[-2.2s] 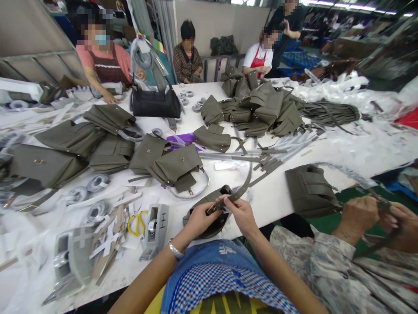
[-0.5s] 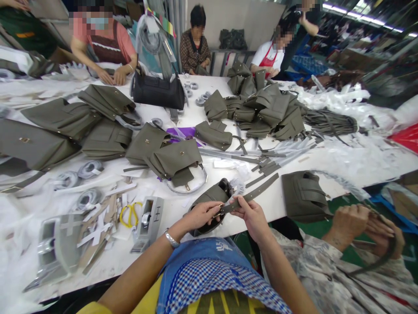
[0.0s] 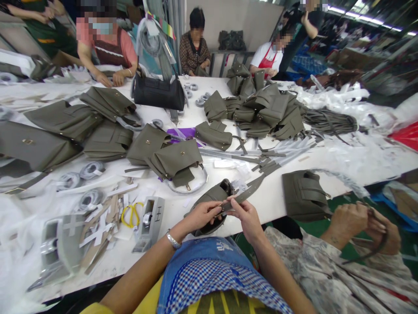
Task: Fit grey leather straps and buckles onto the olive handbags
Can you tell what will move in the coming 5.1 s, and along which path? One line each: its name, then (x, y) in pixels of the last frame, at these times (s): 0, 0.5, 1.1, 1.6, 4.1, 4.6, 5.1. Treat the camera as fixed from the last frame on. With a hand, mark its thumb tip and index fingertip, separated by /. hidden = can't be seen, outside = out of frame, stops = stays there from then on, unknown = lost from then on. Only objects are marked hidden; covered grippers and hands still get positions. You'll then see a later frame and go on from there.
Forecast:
olive handbag: (210, 202) (211, 203) (210, 204) (211, 203) hidden hidden (222, 202)
grey leather strap: (238, 200) (245, 202) (244, 200) (239, 184) hidden hidden hidden
right hand: (233, 200)/(228, 199) (229, 206)/(225, 203) (229, 205)/(225, 202) (224, 207)/(221, 204) unknown

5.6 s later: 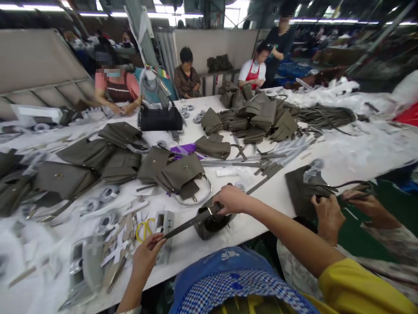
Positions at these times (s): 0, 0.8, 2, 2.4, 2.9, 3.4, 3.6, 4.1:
olive handbag: (213, 218) (221, 220) (217, 215) (220, 218) (219, 215) (218, 220) stops
grey leather strap: (191, 222) (195, 231) (201, 239) (201, 237) (205, 233) (197, 243) (200, 242) (197, 244)
left hand: (166, 238)/(163, 235) (184, 241)/(183, 234) (208, 227)/(208, 222) (210, 223)/(210, 230) (208, 227)/(206, 238) (207, 209)/(207, 220) (206, 200)/(207, 210) (207, 207)/(204, 219)
right hand: (219, 213)/(216, 206) (224, 217)/(217, 213) (215, 224)/(208, 217) (214, 231)/(209, 219) (214, 232)/(211, 222) (217, 218)/(208, 208) (217, 216)/(209, 204) (215, 217)/(212, 205)

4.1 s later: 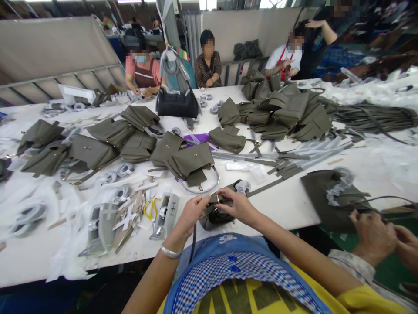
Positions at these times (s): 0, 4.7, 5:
grey leather strap: (195, 229) (186, 222) (193, 218)
left hand: (211, 195)/(206, 206) (127, 236)/(132, 228) (197, 223)/(197, 212)
right hand: (217, 207)/(216, 195) (201, 213)/(199, 207) (207, 212)/(204, 205)

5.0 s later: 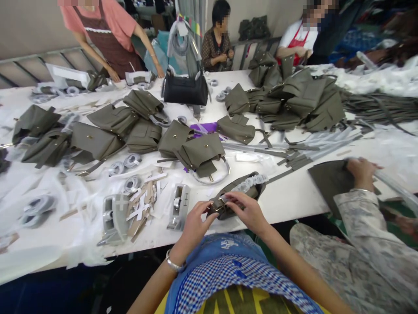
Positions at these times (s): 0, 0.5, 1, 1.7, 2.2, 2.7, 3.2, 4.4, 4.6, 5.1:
olive handbag: (239, 194) (245, 193) (244, 193) (243, 198) (245, 198) (248, 195) (248, 193) (246, 194) stops
grey leather strap: (214, 209) (217, 206) (220, 207) (221, 211) (225, 213) (226, 214) (230, 215) (228, 208) stops
left hand: (218, 214)/(216, 203) (222, 211)/(222, 203) (229, 209)/(228, 200) (223, 213)/(222, 207) (225, 219)/(221, 213) (229, 223)/(226, 205) (233, 225)/(230, 213) (227, 213)/(227, 211) (228, 213)/(227, 210) (229, 219)/(227, 218)
right hand: (229, 204)/(225, 197) (224, 217)/(219, 204) (242, 207)/(235, 199) (248, 209)/(243, 211) (248, 195)/(244, 198) (238, 206)/(235, 215) (239, 201)/(237, 213) (228, 213)/(224, 208) (228, 214)/(225, 205) (229, 217)/(225, 209)

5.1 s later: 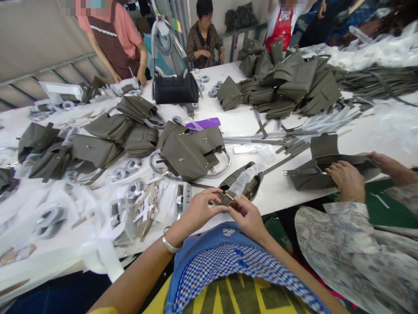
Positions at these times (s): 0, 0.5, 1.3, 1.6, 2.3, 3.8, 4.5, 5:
left hand: (227, 209)/(225, 208) (229, 208)/(229, 207) (232, 204)/(231, 204) (229, 202)/(228, 204) (228, 200)/(226, 201) (228, 203)/(232, 198) (228, 204)/(232, 204) (227, 203)/(231, 203)
right hand: (227, 208)/(223, 200) (231, 205)/(226, 200) (231, 201)/(226, 199) (229, 202)/(226, 201) (229, 201)/(226, 202) (230, 204)/(226, 206) stops

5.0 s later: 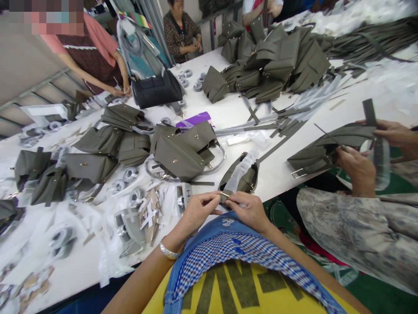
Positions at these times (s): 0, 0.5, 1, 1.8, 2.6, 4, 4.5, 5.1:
olive handbag: (240, 177) (239, 176) (240, 176) (240, 175) (238, 177) (238, 176) (253, 174) (274, 169)
grey leather strap: (223, 199) (224, 197) (224, 197) (223, 196) (222, 201) (220, 195) (234, 187) (262, 190)
left hand: (222, 198)/(227, 197) (222, 200)/(228, 194) (223, 200)/(227, 195) (221, 198)/(224, 195) (221, 203)/(223, 197) (218, 200)/(217, 193) unknown
right hand: (227, 201)/(224, 204) (228, 198)/(224, 199) (226, 199)/(224, 202) (226, 198)/(223, 201) (225, 203)/(222, 206) (225, 197)/(221, 197) (240, 187)/(234, 188) (264, 194)/(256, 195)

